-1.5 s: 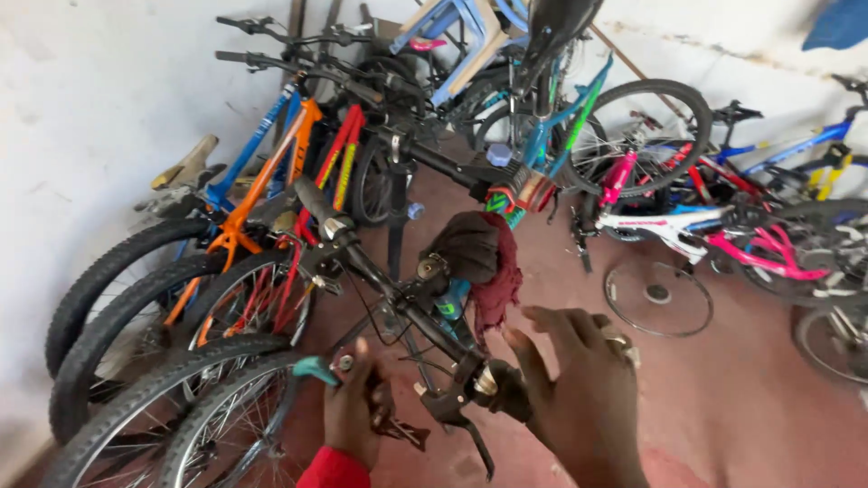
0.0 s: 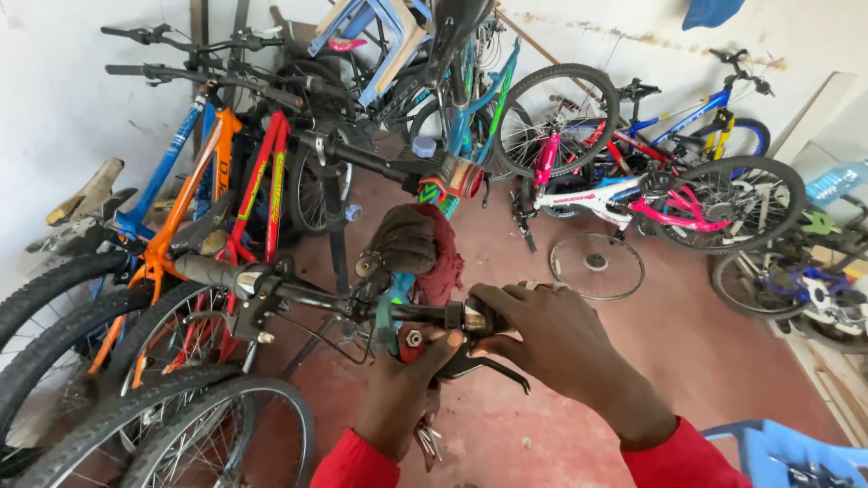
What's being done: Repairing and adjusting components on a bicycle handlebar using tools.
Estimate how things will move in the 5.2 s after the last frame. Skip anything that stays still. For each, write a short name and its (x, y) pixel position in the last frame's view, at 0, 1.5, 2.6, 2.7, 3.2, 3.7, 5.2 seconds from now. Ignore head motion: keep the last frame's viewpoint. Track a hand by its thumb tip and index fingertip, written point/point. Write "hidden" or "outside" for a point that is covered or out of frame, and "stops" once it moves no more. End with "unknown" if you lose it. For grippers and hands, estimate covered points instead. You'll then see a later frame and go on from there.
teal T-handle hex key: (384, 323) (452, 331) (390, 362) (387, 364) (456, 376) (557, 348) (643, 333)
red folding hex key set: (414, 355) (466, 354) (412, 365) (412, 366) (431, 368) (436, 377) (478, 340)
left hand: (455, 330)/(435, 345) (497, 335)/(476, 360) (435, 348)/(439, 346) (431, 346)/(436, 344) (480, 390)/(435, 361) (443, 395)/(441, 377) (489, 329)/(495, 305)
right hand: (471, 350)/(478, 302) (535, 326)/(534, 294) (555, 354)/(557, 353) (522, 364)/(515, 356) (433, 436)/(442, 349) (554, 345)/(540, 334) (645, 338)/(637, 320)

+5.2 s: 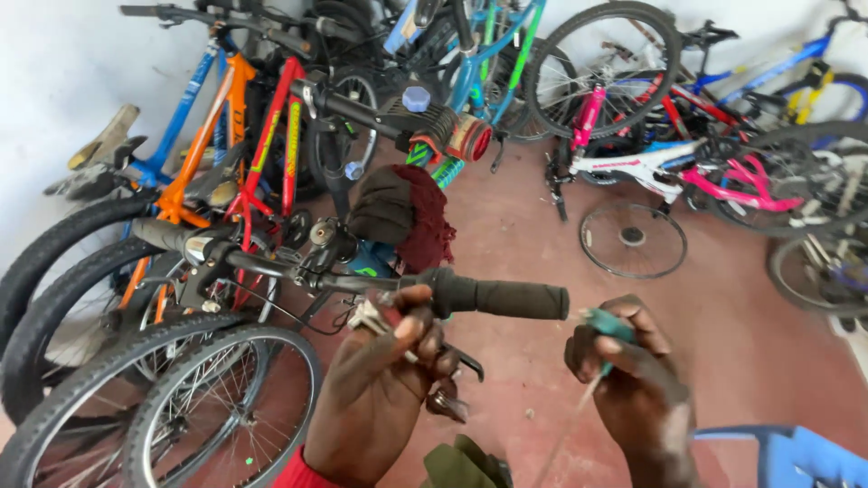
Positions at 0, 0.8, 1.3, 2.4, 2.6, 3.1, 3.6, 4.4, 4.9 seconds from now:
teal T-handle hex key: (606, 339) (703, 293) (684, 287) (570, 260) (555, 257) (575, 236) (602, 213) (609, 216) (606, 232)
red folding hex key set: (396, 332) (629, 277) (667, 290) (616, 212) (592, 199) (593, 186) (602, 186) (618, 184) (636, 208)
left hand: (407, 321)/(426, 293) (648, 267)/(642, 235) (709, 289)/(627, 225) (593, 250)/(585, 236) (580, 239)/(539, 221) (585, 217)/(593, 230) (609, 187)/(597, 185) (615, 185)/(606, 182) (610, 191)/(627, 212)
right hand: (607, 346)/(602, 323) (673, 318)/(657, 281) (683, 301)/(652, 284) (642, 216)/(628, 201) (626, 203)/(603, 188) (609, 201)/(598, 174) (612, 193)/(597, 194) (631, 179)/(627, 180) (635, 185)/(620, 184)

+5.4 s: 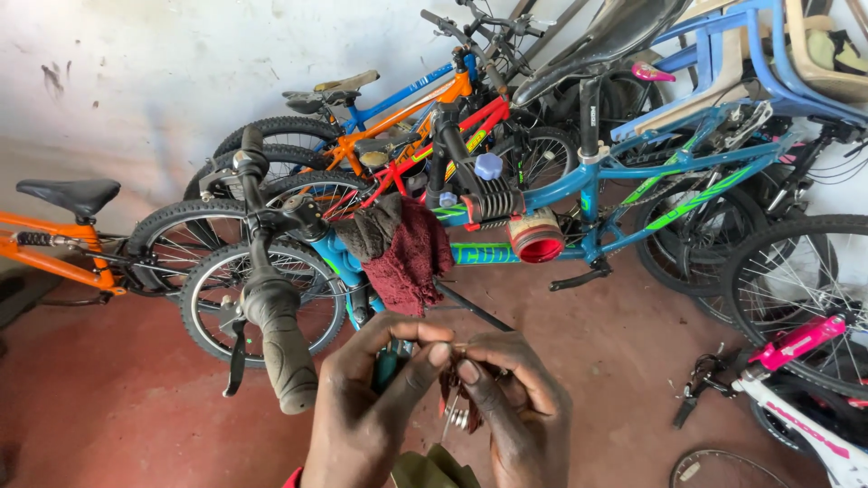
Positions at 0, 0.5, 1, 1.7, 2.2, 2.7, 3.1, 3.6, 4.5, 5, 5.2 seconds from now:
teal T-handle hex key: (387, 369) (371, 357) (234, 379) (139, 330) outside outside (176, 352) (173, 362) (164, 335) (150, 314) (141, 237)
red folding hex key set: (458, 390) (421, 389) (316, 410) (266, 375) (276, 342) (306, 290) (300, 277) (278, 271) (316, 237) (244, 308) (212, 307)
black bicycle handlebar with grips: (258, 224) (258, 224) (258, 224) (258, 224) (258, 224) (258, 224) (269, 206) (263, 201) (259, 195) (280, 204) (287, 203)
left hand: (446, 351)/(447, 341) (408, 333)/(409, 328) (279, 361)/(283, 352) (207, 330)/(194, 309) (24, 256)/(99, 283) outside/(37, 303) (183, 301)/(225, 333) (201, 301)/(220, 324) (201, 286)/(231, 301) (192, 273)/(220, 280) (181, 248)/(180, 246)
right hand: (468, 365)/(458, 355) (454, 389)/(432, 393) (279, 407)/(273, 403) (277, 328)/(249, 354) (266, 317)/(259, 304) (291, 265)/(281, 286) (285, 265)/(294, 276) (254, 276)/(260, 293) (250, 277)/(248, 288) (202, 280)/(204, 291) (190, 260)/(187, 276)

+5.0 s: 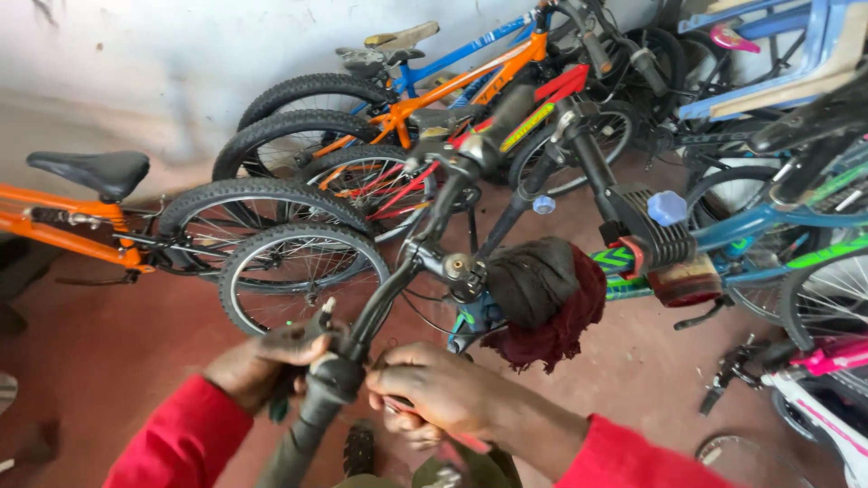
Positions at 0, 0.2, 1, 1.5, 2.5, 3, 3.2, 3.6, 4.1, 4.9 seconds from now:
teal T-handle hex key: (281, 400) (254, 296) hidden hidden hidden hidden hidden hidden hidden hidden
red folding hex key set: (434, 431) (391, 426) (363, 384) (362, 394) (374, 393) (436, 420) (399, 434) (362, 389) (350, 429) (384, 410)
left hand: (324, 346)/(344, 342) (306, 312)/(294, 300) (321, 368)/(299, 347) (305, 293)/(280, 346) (321, 296)/(317, 349) (321, 296)/(288, 347) (323, 295)/(308, 348) (322, 293)/(294, 349) (321, 287)/(297, 339) (315, 350)/(336, 341)
right hand: (368, 384)/(380, 406) (347, 354)/(351, 381) (335, 367)/(344, 382) (348, 387)/(339, 357) (343, 374)/(353, 379) (365, 352)/(345, 373) (346, 362)/(349, 401) (359, 368)/(375, 376) (372, 330)/(327, 413) (356, 337)/(341, 364)

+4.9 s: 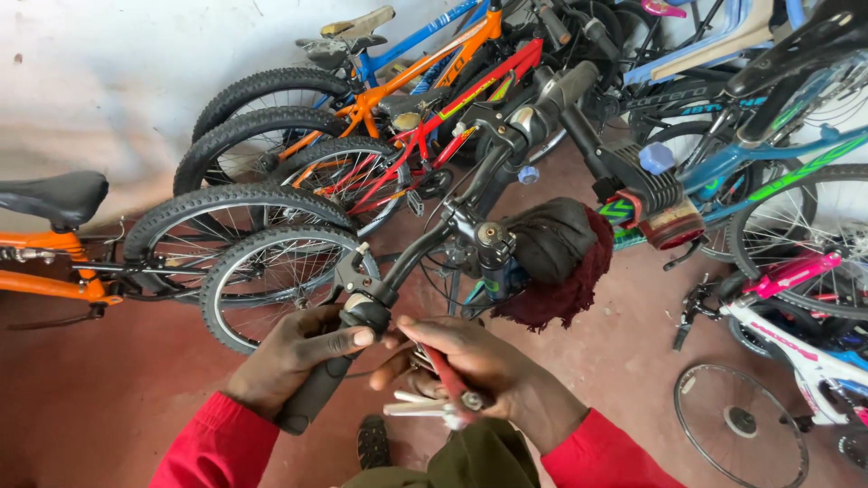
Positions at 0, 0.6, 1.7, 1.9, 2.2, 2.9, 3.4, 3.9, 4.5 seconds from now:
teal T-handle hex key: hidden hidden hidden (268, 376) (259, 358) (240, 318) (227, 292) (222, 281) (224, 291)
red folding hex key set: (445, 380) (448, 370) (435, 372) (424, 376) (397, 363) (395, 335) (405, 366) (387, 305) (379, 302)
left hand: (367, 335)/(378, 326) (363, 338)/(378, 325) (352, 331)/(377, 315) (345, 319)/(362, 289) (335, 316)/(331, 293) (335, 308)/(327, 281) (331, 289)/(316, 264) (331, 284)/(322, 261) (330, 290)/(328, 266)
right hand: (404, 316)/(393, 344) (405, 304)/(389, 350) (416, 300)/(417, 357) (400, 301)/(420, 366) (382, 340)/(413, 325) (387, 319)/(406, 318) (389, 288)/(381, 326) (370, 289)/(360, 310) (388, 310)/(374, 282)

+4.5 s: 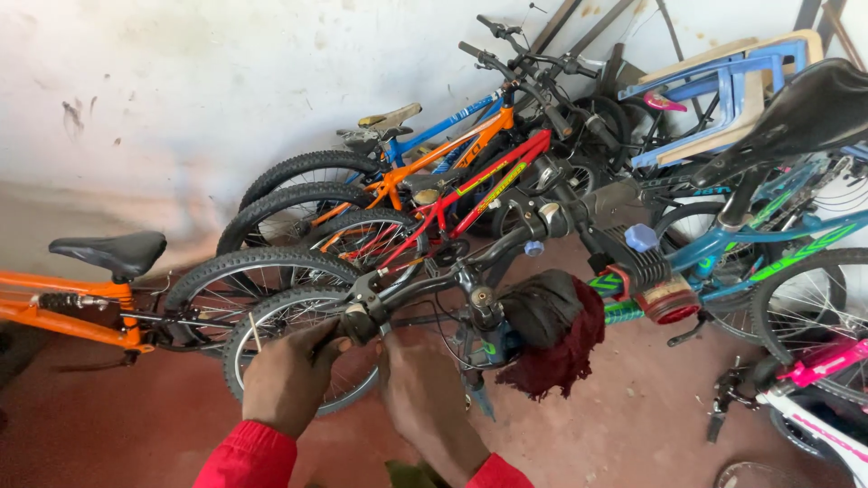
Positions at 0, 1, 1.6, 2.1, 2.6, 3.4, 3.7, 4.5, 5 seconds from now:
teal T-handle hex key: (256, 336) (259, 339) (257, 339) (372, 288) (462, 248) hidden hidden hidden hidden
red folding hex key set: (384, 355) (400, 425) (477, 417) (549, 344) (558, 280) (563, 255) (556, 249) (634, 171) (575, 181)
black bicycle handlebar with grips: (461, 274) (463, 276) (461, 273) (473, 273) (461, 283) (458, 284) (462, 280) (459, 289) (453, 294)
left hand: (343, 341)/(344, 321) (349, 352)/(338, 331) (349, 352)/(337, 332) (387, 319)/(374, 317) (527, 195)/(506, 220) (516, 184)/(502, 209) (523, 180)/(504, 205) (524, 211)/(505, 225) (510, 199)/(499, 215)
right hand: (391, 363)/(381, 337) (398, 344)/(396, 369) (457, 352)/(446, 387) (551, 277)/(524, 275) (560, 216)/(544, 229) (559, 243)/(556, 254) (559, 239)/(553, 253) (603, 154)/(610, 170) (556, 159)/(567, 169)

